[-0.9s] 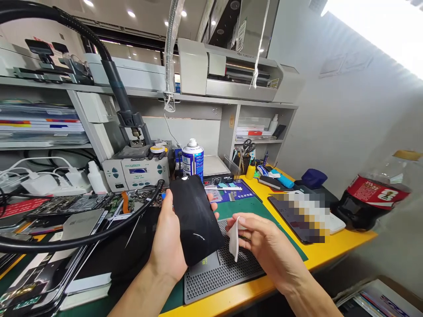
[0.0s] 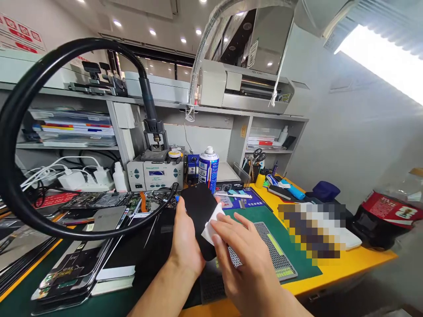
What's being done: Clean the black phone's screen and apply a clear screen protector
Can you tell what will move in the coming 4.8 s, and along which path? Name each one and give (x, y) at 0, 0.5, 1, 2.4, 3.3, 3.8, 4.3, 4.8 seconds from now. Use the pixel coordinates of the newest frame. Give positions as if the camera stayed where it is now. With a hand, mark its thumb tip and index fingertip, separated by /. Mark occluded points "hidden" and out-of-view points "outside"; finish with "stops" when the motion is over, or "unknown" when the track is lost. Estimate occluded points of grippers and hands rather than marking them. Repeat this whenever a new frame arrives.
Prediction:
black smartphone: (201, 216) (212, 223) (221, 237) (230, 239) (235, 252) (239, 257) (236, 253) (231, 247)
white cleaning wipe: (213, 225) (227, 245) (229, 228) (243, 207) (255, 215) (239, 212) (245, 216) (225, 210)
left hand: (190, 198)/(215, 195) (197, 193)/(224, 198) (209, 194)/(232, 201) (217, 202)/(229, 201) (227, 203)/(262, 244) (228, 206)/(264, 251) (222, 202)/(261, 239) (214, 198)/(253, 226)
right hand: (222, 237)/(209, 226) (228, 227)/(231, 253) (233, 215)/(245, 242) (242, 194)/(261, 213) (250, 204)/(251, 208) (233, 202)/(235, 206) (240, 203)/(239, 194) (222, 207)/(238, 177)

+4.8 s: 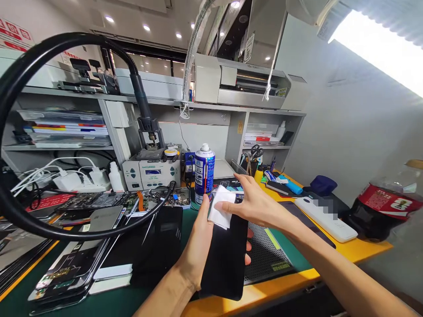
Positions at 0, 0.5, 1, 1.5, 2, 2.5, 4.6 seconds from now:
black smartphone: (227, 244) (218, 243) (214, 232) (222, 240) (220, 232) (211, 222) (217, 229)
white cleaning wipe: (221, 207) (212, 234) (206, 261) (220, 210) (218, 198) (209, 256) (223, 196)
left hand: (210, 196)/(249, 223) (203, 192)/(235, 195) (207, 196)/(231, 194) (215, 198)/(240, 210) (208, 195)/(232, 203) (195, 190)/(224, 200) (205, 194)/(228, 202)
right hand: (218, 204)/(234, 174) (204, 241)/(228, 182) (198, 273)/(223, 195) (214, 210)/(241, 174) (212, 197)/(231, 183) (203, 261)/(214, 233) (222, 191)/(224, 197)

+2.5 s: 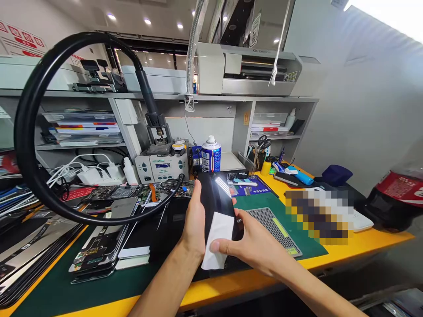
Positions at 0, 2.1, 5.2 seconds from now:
black smartphone: (219, 210) (224, 216) hidden
white cleaning wipe: (218, 240) (230, 186) (230, 203)
left hand: (202, 180)/(231, 190) (212, 184)/(235, 192) unknown
right hand: (213, 244)/(222, 221) (229, 180)/(231, 187) (232, 192)/(232, 205)

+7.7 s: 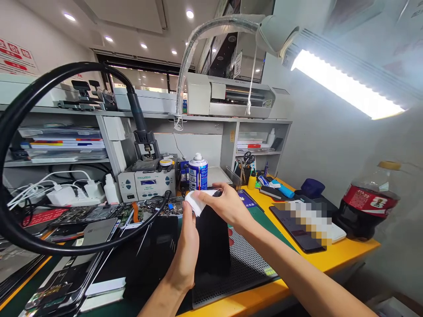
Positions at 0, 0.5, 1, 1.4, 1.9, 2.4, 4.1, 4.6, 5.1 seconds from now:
white cleaning wipe: (197, 201) (206, 200) (212, 205) (201, 196) (196, 196) (220, 202) (220, 214) (216, 239) (223, 218)
right hand: (195, 192)/(211, 185) (205, 193)/(211, 199) (214, 195)/(216, 215) (199, 192)/(205, 202) (196, 188)/(199, 200) (220, 194)/(223, 215) (229, 259)/(216, 212) (235, 298)/(211, 238) (236, 262)/(220, 216)

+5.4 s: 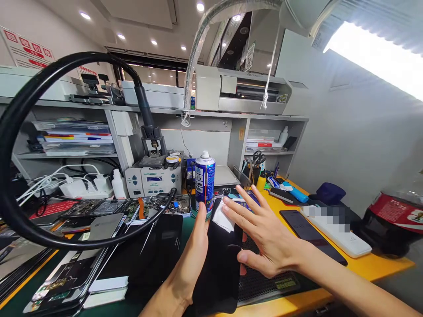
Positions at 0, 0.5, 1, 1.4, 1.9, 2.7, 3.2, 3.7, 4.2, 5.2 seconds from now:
black smartphone: (221, 253) (217, 251) (220, 252) (209, 251) (206, 234) (206, 238) (207, 231) (209, 239) stops
white cleaning wipe: (225, 215) (220, 260) (218, 212) (206, 219) (196, 257) (195, 281) (202, 256) (215, 212) (217, 220) (217, 274)
left hand: (205, 204)/(226, 200) (202, 202)/(231, 203) (203, 205)/(239, 214) (195, 198)/(228, 198) (188, 200)/(224, 204) (198, 200)/(223, 208) (204, 200)/(229, 210) (204, 200)/(228, 206) (204, 202)/(226, 206) (201, 202)/(228, 218)
right hand: (235, 258)/(222, 208) outside/(213, 262) (232, 247)/(218, 203) (219, 282)/(198, 226) outside/(184, 271) outside/(187, 288) (223, 310)/(196, 257) (227, 248)/(211, 211) (229, 262)/(213, 219) outside/(215, 286)

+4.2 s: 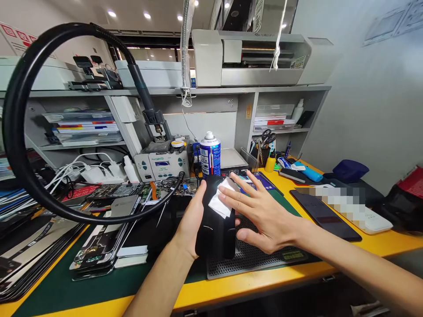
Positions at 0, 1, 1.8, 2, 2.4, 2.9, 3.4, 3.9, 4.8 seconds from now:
black smartphone: (217, 217) (215, 216) (221, 221) (221, 222) (222, 224) (220, 224) (217, 219) (217, 218) (221, 220)
white cleaning wipe: (223, 198) (225, 245) (233, 210) (237, 199) (243, 186) (269, 174) (292, 175) (270, 175) (269, 177)
left hand: (210, 183)/(232, 186) (207, 183)/(234, 197) (217, 184)/(239, 192) (217, 185)/(241, 201) (219, 186)/(246, 208) (222, 187)/(241, 201) (218, 188)/(232, 196) (218, 187)/(231, 197) (215, 188)/(236, 199)
right hand: (236, 236)/(219, 197) (249, 313)/(223, 255) (249, 245)/(231, 206) (250, 233)/(234, 196) (253, 218)/(241, 180) (280, 183)/(264, 168) (288, 164)/(287, 166) (265, 168)/(264, 169) (262, 172)/(262, 168)

